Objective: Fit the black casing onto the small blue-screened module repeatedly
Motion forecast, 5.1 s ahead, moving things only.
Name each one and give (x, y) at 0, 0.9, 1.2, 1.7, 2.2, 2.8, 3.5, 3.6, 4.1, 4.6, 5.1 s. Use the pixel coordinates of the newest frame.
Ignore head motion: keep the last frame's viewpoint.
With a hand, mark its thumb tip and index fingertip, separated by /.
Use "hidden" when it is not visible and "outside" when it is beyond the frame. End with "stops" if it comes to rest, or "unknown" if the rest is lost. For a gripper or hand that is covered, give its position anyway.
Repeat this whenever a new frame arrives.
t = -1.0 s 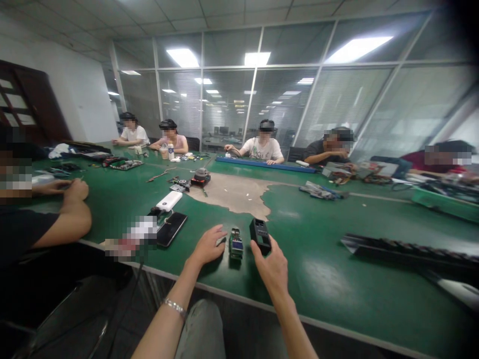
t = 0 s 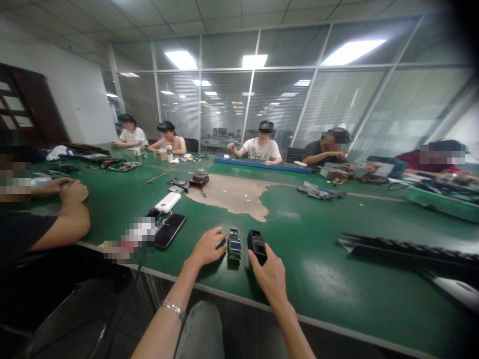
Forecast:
black plastic casing: hidden (233, 236) (231, 243) (231, 241) (256, 245) (256, 250) (259, 249) (257, 246) (236, 238) (233, 245) (234, 244)

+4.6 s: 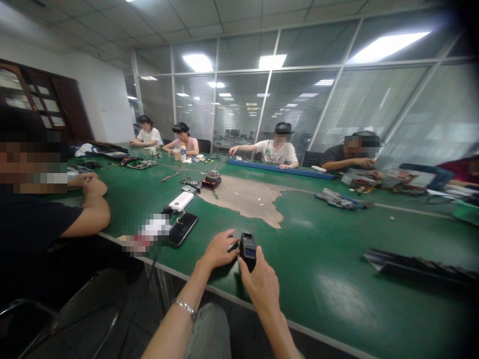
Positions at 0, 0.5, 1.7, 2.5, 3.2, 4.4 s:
black plastic casing: (248, 250) (249, 249) (274, 259) (275, 256) (250, 244) (261, 239)
right hand: (244, 256)/(259, 246) (243, 255)/(258, 242) (267, 265)/(285, 251) (272, 262)/(286, 254) (247, 249)/(260, 240) (256, 248)/(274, 236)

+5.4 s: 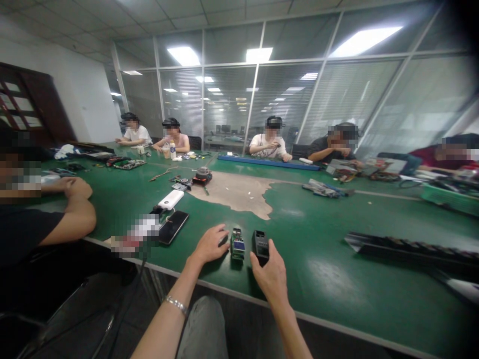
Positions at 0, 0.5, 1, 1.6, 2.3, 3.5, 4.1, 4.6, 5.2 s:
black plastic casing: (260, 246) (261, 246) (259, 240) (238, 233) (237, 243) (261, 241) (262, 244) (263, 246) (243, 233)
right hand: (254, 252)/(272, 241) (253, 253)/(273, 241) (254, 246)/(269, 236) (234, 240)/(249, 228) (231, 251)/(249, 234) (256, 244)/(274, 236) (256, 252)/(276, 239) (259, 251)/(273, 241) (239, 238)/(254, 229)

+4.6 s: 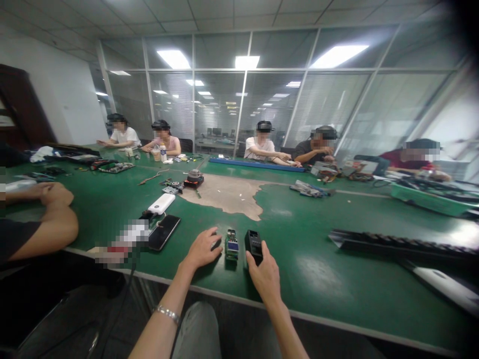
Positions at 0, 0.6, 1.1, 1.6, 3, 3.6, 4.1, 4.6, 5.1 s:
black plastic casing: (254, 246) (235, 235) (231, 239) (232, 245) (253, 246) (254, 248) (248, 238) (233, 236) (231, 239)
right hand: (250, 252)/(263, 241) (230, 240)/(245, 230) (227, 245)/(243, 233) (225, 251)/(246, 236) (250, 254)/(264, 244) (251, 256)/(264, 243) (246, 244)/(259, 235) (230, 243)/(243, 230) (228, 244)/(240, 231)

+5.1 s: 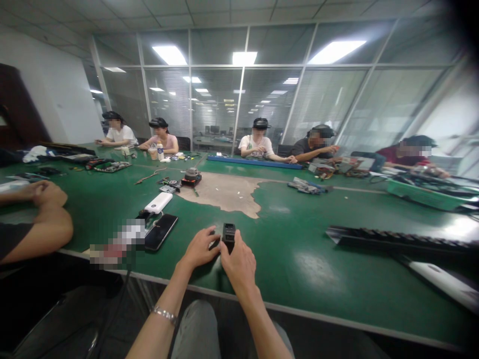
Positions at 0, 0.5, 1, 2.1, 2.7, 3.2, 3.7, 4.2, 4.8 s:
black plastic casing: (228, 237) (229, 243) (229, 239) (252, 245) (249, 240) (229, 236) (228, 242) (231, 244) (248, 228)
left hand: (220, 247)/(222, 236) (220, 248)/(222, 236) (220, 248)/(222, 237) (222, 248)/(222, 237) (220, 248)/(221, 237) (220, 248)/(221, 237) (218, 246)/(217, 227) (217, 246)/(219, 232) (218, 246)/(221, 233)
right hand: (226, 242)/(238, 230) (224, 252)/(241, 235) (227, 245)/(241, 232) (246, 253)/(265, 240) (245, 246)/(259, 235) (226, 241)/(240, 229) (225, 248)/(238, 235) (224, 252)/(243, 235) (244, 236)/(258, 224)

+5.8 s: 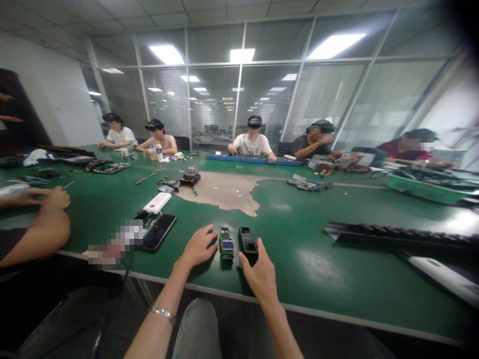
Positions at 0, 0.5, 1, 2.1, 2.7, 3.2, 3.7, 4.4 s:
black plastic casing: (248, 244) (237, 234) (226, 235) (230, 239) (246, 243) (247, 245) (235, 236) (226, 242)
right hand: (243, 252)/(260, 238) (235, 242)/(249, 230) (224, 244)/(237, 229) (227, 248)/(238, 230) (243, 252)/(255, 236) (244, 252)/(257, 236) (234, 242)/(246, 229) (225, 251)/(234, 233)

